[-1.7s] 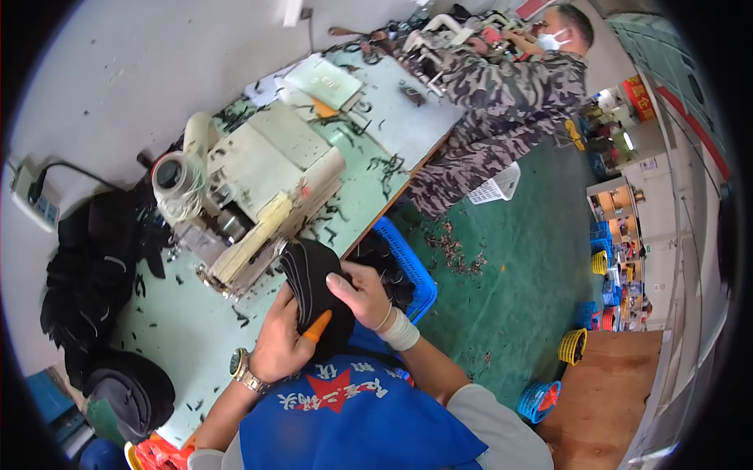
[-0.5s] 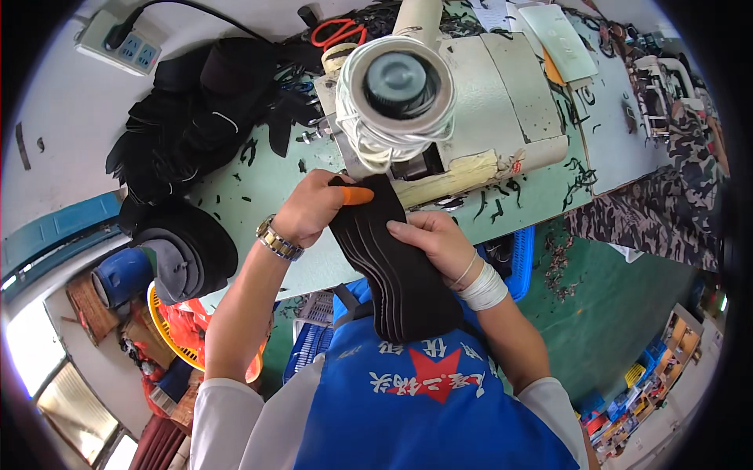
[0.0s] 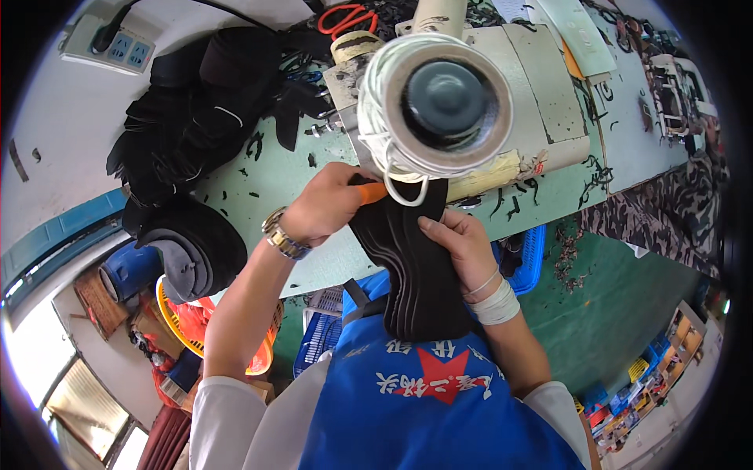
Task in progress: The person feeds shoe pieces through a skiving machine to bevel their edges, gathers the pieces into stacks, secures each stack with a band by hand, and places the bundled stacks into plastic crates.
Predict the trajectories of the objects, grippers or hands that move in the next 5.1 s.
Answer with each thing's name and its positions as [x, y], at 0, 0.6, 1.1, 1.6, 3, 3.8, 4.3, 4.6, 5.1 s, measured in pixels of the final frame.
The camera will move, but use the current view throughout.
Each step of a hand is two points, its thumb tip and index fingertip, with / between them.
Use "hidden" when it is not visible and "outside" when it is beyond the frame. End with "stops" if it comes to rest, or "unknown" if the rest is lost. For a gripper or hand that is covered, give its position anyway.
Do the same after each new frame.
stack of black shoe pieces: [414, 258] [420, 255] [421, 254] [422, 258] [416, 255] [434, 260] [313, 298] [330, 255] [321, 270]
left hand: [384, 186]/[389, 184] [378, 188]/[385, 185] [411, 184]/[402, 177] [397, 185]/[390, 184] [394, 184]/[389, 194] [408, 180]/[409, 192] [349, 301]/[351, 256] [319, 258]/[296, 234] [318, 253]/[320, 247]
right hand: [426, 222]/[416, 223] [440, 225]/[422, 220] [445, 230]/[427, 208] [443, 244]/[426, 213] [458, 241]/[428, 226] [469, 245]/[435, 229] [370, 289]/[370, 262] [431, 266]/[434, 258] [393, 267]/[405, 253]

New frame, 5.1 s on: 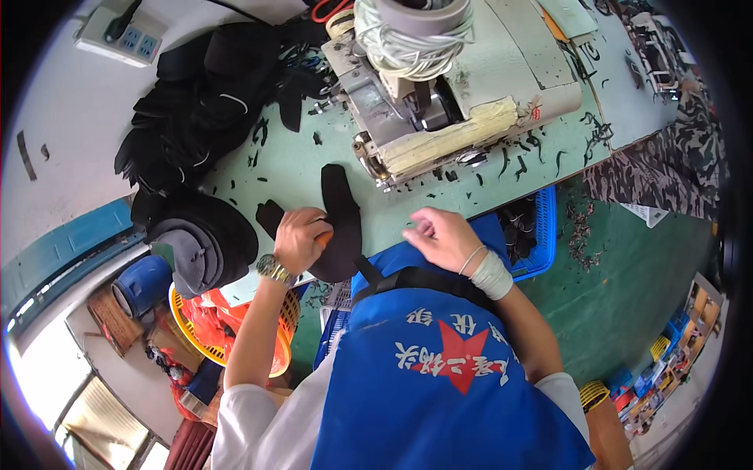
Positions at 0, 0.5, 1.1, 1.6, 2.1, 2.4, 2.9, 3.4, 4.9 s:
stack of black shoe pieces: [332, 241] [359, 202] stops
black U-shaped shoe piece: hidden [415, 238] [383, 193] [470, 153] [493, 116] [494, 99] [619, 37] [539, 51] [539, 51]
left hand: [328, 230]/[329, 223] [386, 252]/[394, 237] [343, 199]/[348, 197] [397, 182]/[404, 182] [379, 130]/[386, 116] [390, 147]/[391, 144] [332, 228]/[312, 213] [347, 254]/[326, 261] [375, 139]/[382, 137]
right hand: [405, 234]/[416, 222] [420, 218]/[415, 227] [411, 156]/[390, 169] [498, 149]/[496, 148] [486, 101]/[484, 102] [493, 88]/[493, 90] [589, 99]/[585, 86] [454, 167]/[472, 135] [483, 91]/[488, 92]

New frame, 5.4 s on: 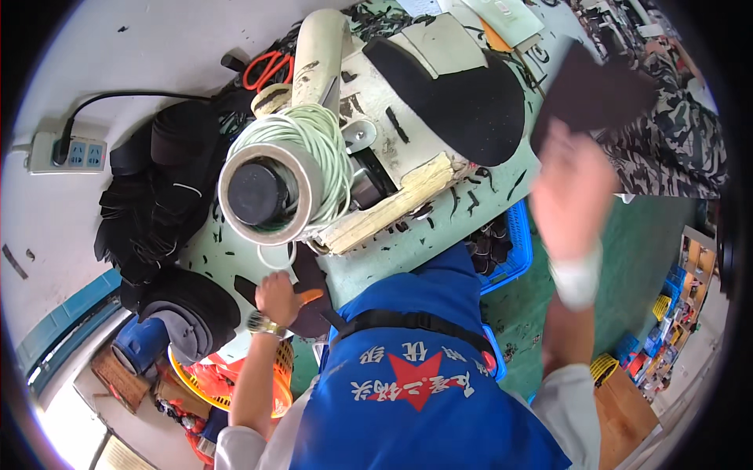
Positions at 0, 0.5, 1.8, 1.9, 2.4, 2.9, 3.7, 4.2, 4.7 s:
black U-shaped shoe piece: [591, 96] [476, 104] [477, 116] [477, 116] [477, 116] [477, 116] hidden hidden hidden
black U-shaped shoe piece: hidden hidden [355, 287] [354, 280] [366, 255] [400, 192] [485, 102] [482, 98] [481, 113]
left hand: [302, 287]/[291, 282] [314, 298]/[302, 296] [354, 298]/[341, 299] [347, 293]/[335, 294] [351, 236]/[342, 224] [315, 217]/[323, 212] [323, 293]/[305, 282] [310, 293]/[302, 288] [347, 315]/[334, 308]
right hand: [552, 151]/[556, 137] [468, 147]/[476, 114] [360, 279]/[359, 281] [361, 259]/[364, 278] [379, 254]/[371, 244] [419, 171]/[424, 168] [486, 142]/[491, 117] [480, 161]/[482, 124] [369, 294]/[363, 285]

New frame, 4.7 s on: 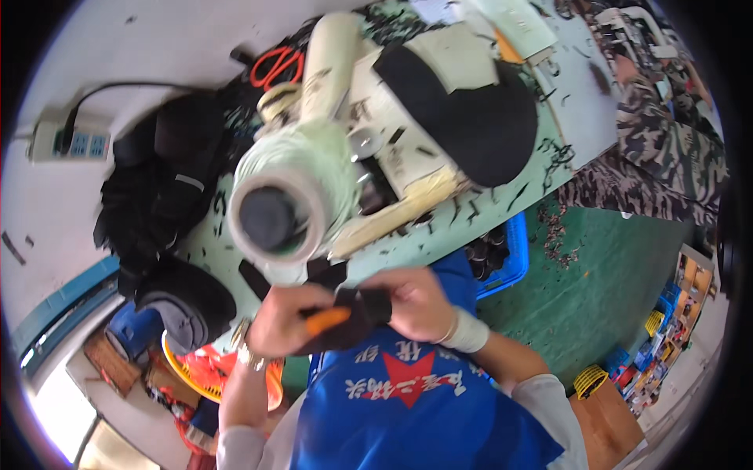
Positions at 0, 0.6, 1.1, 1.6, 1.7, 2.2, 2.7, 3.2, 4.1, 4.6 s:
black U-shaped shoe piece: [353, 315] [387, 257] [420, 198] [453, 229] [463, 260] [487, 119] [479, 129] [465, 140] [476, 124] [476, 124]
left hand: [341, 316]/[328, 309] [317, 252]/[322, 232] [311, 237]/[324, 202] [334, 228]/[337, 243] [311, 228]/[320, 259] [322, 299]/[300, 288] [315, 303]/[298, 286] [318, 302]/[300, 289] [349, 268]/[335, 240] [372, 256]/[349, 217]
right hand: [363, 297]/[358, 288] [349, 244]/[348, 258] [424, 195]/[427, 187] [445, 249]/[442, 237] [510, 275]/[509, 255] [464, 168]/[472, 133] [508, 144]/[527, 117] [503, 79]/[500, 70] [351, 126]/[344, 113] [307, 144]/[314, 124]

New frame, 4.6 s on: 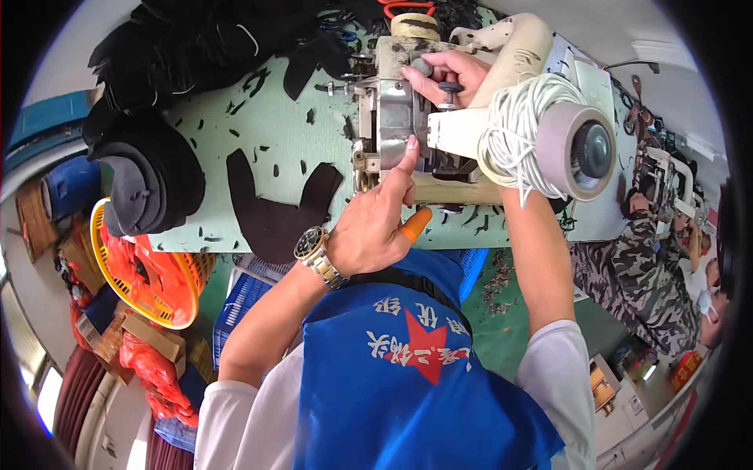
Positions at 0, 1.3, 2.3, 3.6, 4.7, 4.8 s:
black U-shaped shoe piece: hidden hidden hidden [522, 203] [560, 167] [557, 164]
left hand: [412, 218]/[413, 170] [387, 203]/[384, 157] [285, 204]/[275, 205] [386, 183]/[393, 173] [289, 224]/[279, 207] [281, 226]/[270, 211]
right hand: [414, 82]/[428, 70] [397, 79]/[399, 57] [414, 251]/[417, 245] [523, 209]/[518, 202] [514, 204]/[529, 178] [514, 205]/[527, 178]

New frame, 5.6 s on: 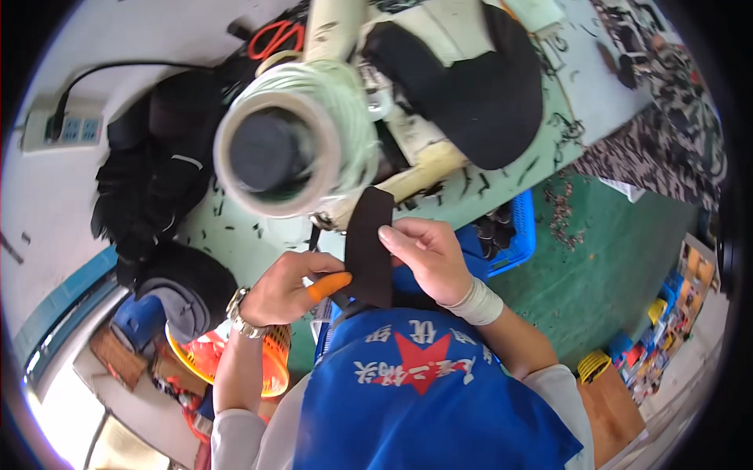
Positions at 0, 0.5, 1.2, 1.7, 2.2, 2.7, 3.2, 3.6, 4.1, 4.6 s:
stack of black shoe pieces: hidden hidden hidden hidden hidden hidden [477, 266] [510, 322] [546, 305] [548, 300]
black U-shaped shoe piece: [369, 253] [395, 215] [428, 164] [502, 249] [484, 91] [570, 209] hidden hidden hidden hidden
left hand: [345, 282]/[343, 275] [315, 228]/[320, 207] [282, 197]/[298, 182] [345, 209]/[345, 240] [489, 255]/[468, 245] [462, 80]/[437, 52] [502, 273]/[503, 255] [532, 339]/[537, 305] [546, 348]/[555, 338] [540, 355]/[548, 351]
right hand: [385, 228]/[381, 249] [385, 196]/[365, 209] [426, 167]/[432, 165] [548, 269]/[563, 233] [474, 132]/[490, 107] [573, 225]/[581, 215] [503, 302]/[503, 286] [565, 334]/[550, 327] [555, 306]/[555, 295] [554, 302]/[559, 285]

